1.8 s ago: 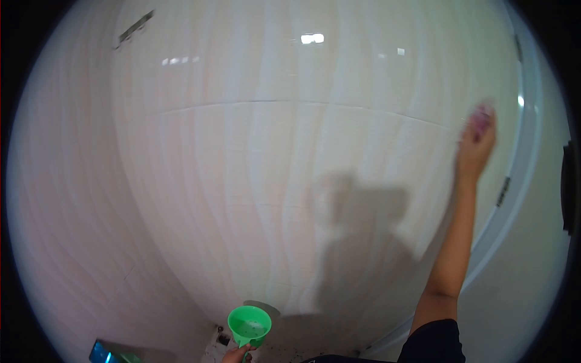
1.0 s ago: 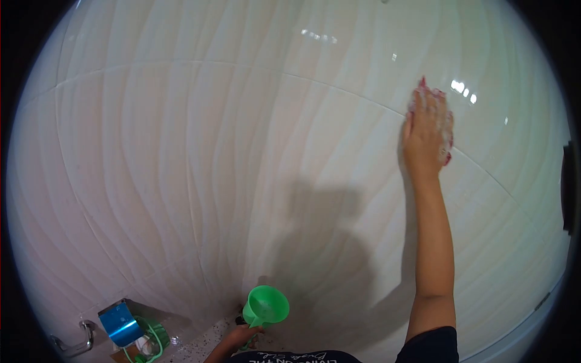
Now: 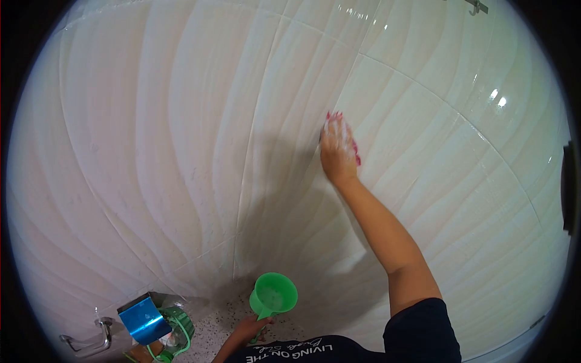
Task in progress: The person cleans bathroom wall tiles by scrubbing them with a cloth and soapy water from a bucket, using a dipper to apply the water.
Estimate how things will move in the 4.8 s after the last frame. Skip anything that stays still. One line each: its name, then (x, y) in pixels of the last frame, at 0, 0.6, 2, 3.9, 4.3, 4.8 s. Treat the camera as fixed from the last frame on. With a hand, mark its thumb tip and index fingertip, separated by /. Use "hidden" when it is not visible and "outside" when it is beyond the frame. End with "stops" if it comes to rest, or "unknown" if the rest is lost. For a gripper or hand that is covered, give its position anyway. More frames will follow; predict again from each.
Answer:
green plastic water dipper: (273, 295) (268, 300) (269, 295) (340, 323) (361, 329) (360, 328)
pink cleaning cloth: (341, 136) (358, 160) (429, 204) hidden (534, 292) (473, 338)
left hand: (269, 320)/(271, 325) (263, 323)/(266, 330) (265, 320)/(265, 325) (332, 342)/(325, 345) (350, 349)/(342, 350) (352, 348)/(342, 351)
right hand: (328, 143)/(330, 121) (352, 174)/(347, 157) (415, 210)/(423, 195) unknown

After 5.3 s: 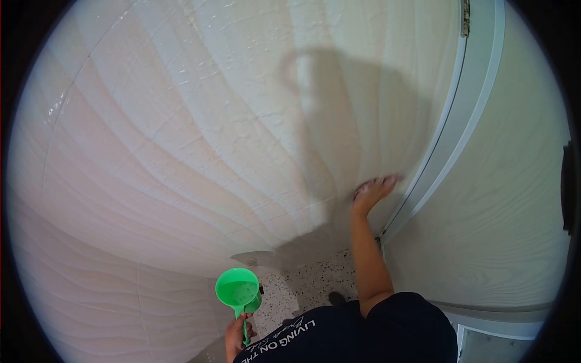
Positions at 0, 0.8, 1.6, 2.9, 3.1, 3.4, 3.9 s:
green plastic water dipper: (238, 289) (229, 291) (228, 300) (217, 312) (220, 313) (235, 311) (245, 303)
pink cleaning cloth: (374, 186) (342, 123) (167, 159) (186, 239) (221, 240) (189, 249) (222, 257)
left hand: (241, 314)/(249, 318) (240, 313)/(248, 316) (244, 313)/(255, 314) (229, 322)/(238, 322) (232, 321)/(241, 321) (245, 316)/(255, 315) (257, 307)/(265, 305)
right hand: (384, 180)/(383, 175) (328, 126)/(346, 99) (178, 170)/(164, 167) (193, 240)/(183, 241) (226, 239)/(217, 244) (200, 250)/(189, 250) (229, 257)/(222, 258)

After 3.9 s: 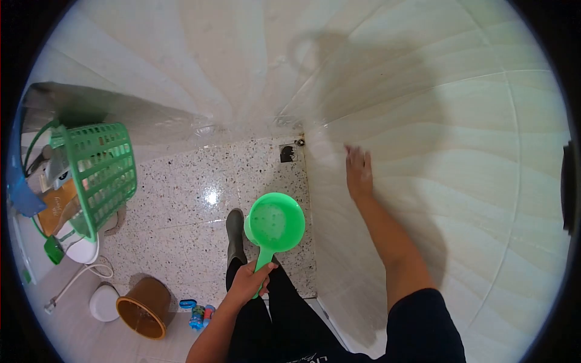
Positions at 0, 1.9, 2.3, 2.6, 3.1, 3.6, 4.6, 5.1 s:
green plastic water dipper: (275, 223) (266, 221) (266, 216) (268, 216) (275, 225) (327, 216) (367, 245) (332, 233)
pink cleaning cloth: (354, 152) (324, 162) (342, 180) (360, 221) (409, 245) (475, 259) (462, 338) (403, 300)
left hand: (272, 265)/(275, 270) (265, 251)/(269, 258) (263, 254)/(268, 261) (264, 259)/(268, 264) (258, 274)/(260, 280) (288, 274)/(282, 275) (320, 302)/(301, 295) (293, 282)/(285, 282)
right hand: (352, 165)/(352, 149) (323, 170)/(322, 159) (352, 188)/(342, 176) (360, 224)/(358, 210) (419, 262)/(415, 242) (464, 289)/(476, 268) (452, 340)/(467, 334) (397, 318)/(404, 304)

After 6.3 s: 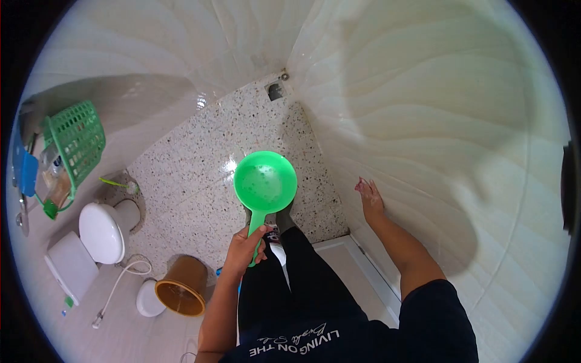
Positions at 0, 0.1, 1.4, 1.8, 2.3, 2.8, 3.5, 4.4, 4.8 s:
green plastic water dipper: (265, 183) (265, 183) (267, 189) (268, 186) (287, 181) (343, 223) (369, 284) (389, 308) (387, 331)
pink cleaning cloth: (361, 186) (355, 171) (368, 232) (377, 234) (398, 245) (427, 323) (391, 280) hidden hidden
left hand: (263, 225)/(270, 231) (264, 224)/(271, 230) (263, 218)/(268, 224) (261, 223)/(266, 229) (266, 228)/(268, 232) (300, 270)/(291, 264) (329, 317)/(313, 304) (337, 331)/(328, 317) (346, 348)/(337, 336)
right hand: (363, 190)/(358, 177) (360, 183)/(354, 166) (370, 240)/(362, 230) (382, 241)/(374, 229) (401, 257)/(400, 241) (427, 324)/(434, 321) (396, 282)/(398, 279) unknown

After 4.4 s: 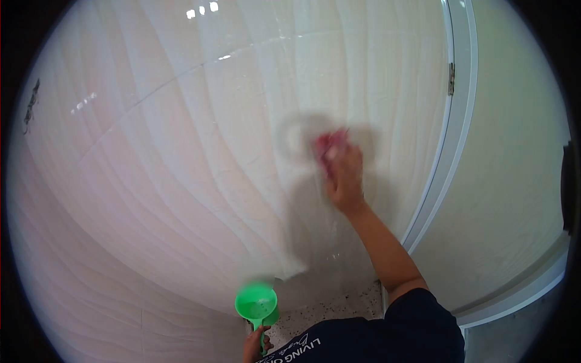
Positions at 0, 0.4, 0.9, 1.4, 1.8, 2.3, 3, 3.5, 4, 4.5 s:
green plastic water dipper: (257, 304) (257, 306) (248, 307) (254, 302) (252, 308) (250, 307) (248, 304) (246, 309) (236, 328) outside
pink cleaning cloth: (331, 149) (389, 71) outside outside outside (380, 137) (255, 274) (244, 284) (234, 292) (106, 266)
left hand: (259, 327)/(268, 329) (262, 325)/(269, 327) (255, 309)/(263, 313) (250, 311)/(258, 313) (252, 314)/(261, 318) (256, 328)/(263, 333) (263, 330)/(267, 327) (265, 328)/(270, 331) (259, 338)/(265, 338) outside
right hand: (341, 165)/(340, 145) (377, 80)/(386, 60) (336, 3)/outside outside (343, 18)/outside (383, 139)/(392, 123) (255, 270)/(245, 268) (266, 315)/(266, 313) (226, 289)/(226, 293) (102, 257)/(101, 260)

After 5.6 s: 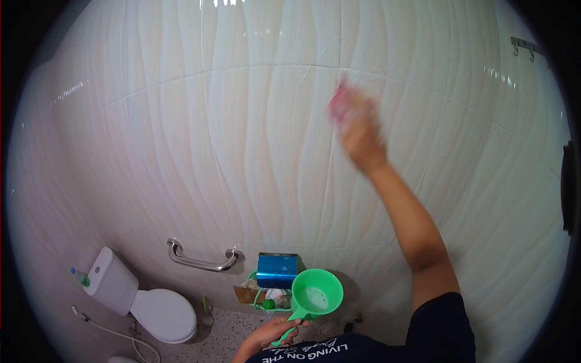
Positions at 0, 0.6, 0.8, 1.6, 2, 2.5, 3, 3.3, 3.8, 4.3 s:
green plastic water dipper: (316, 293) (318, 284) (320, 285) (325, 283) (322, 281) (325, 280) (332, 280) (341, 274) (350, 268) (349, 270)
pink cleaning cloth: (343, 103) (334, 229) (386, 195) (369, 123) (466, 79) (485, 98) (462, 125) (396, 183) (404, 206) (382, 225)
left hand: (299, 320)/(308, 324) (299, 310)/(307, 317) (300, 310)/(308, 317) (301, 317)/(306, 308) (299, 306)/(304, 313) (301, 304)/(308, 308) (309, 302)/(314, 307) (321, 298)/(325, 305) (336, 296)/(341, 303) (342, 297)/(344, 304)
right hand: (346, 126)/(340, 103) (338, 237)/(325, 230) (377, 210)/(375, 198) (375, 137)/(365, 116) (455, 77)/(467, 66) (479, 92)/(489, 86) (452, 131)/(463, 120) (396, 195)/(390, 181) (400, 216)/(406, 199) (380, 234)/(382, 221)

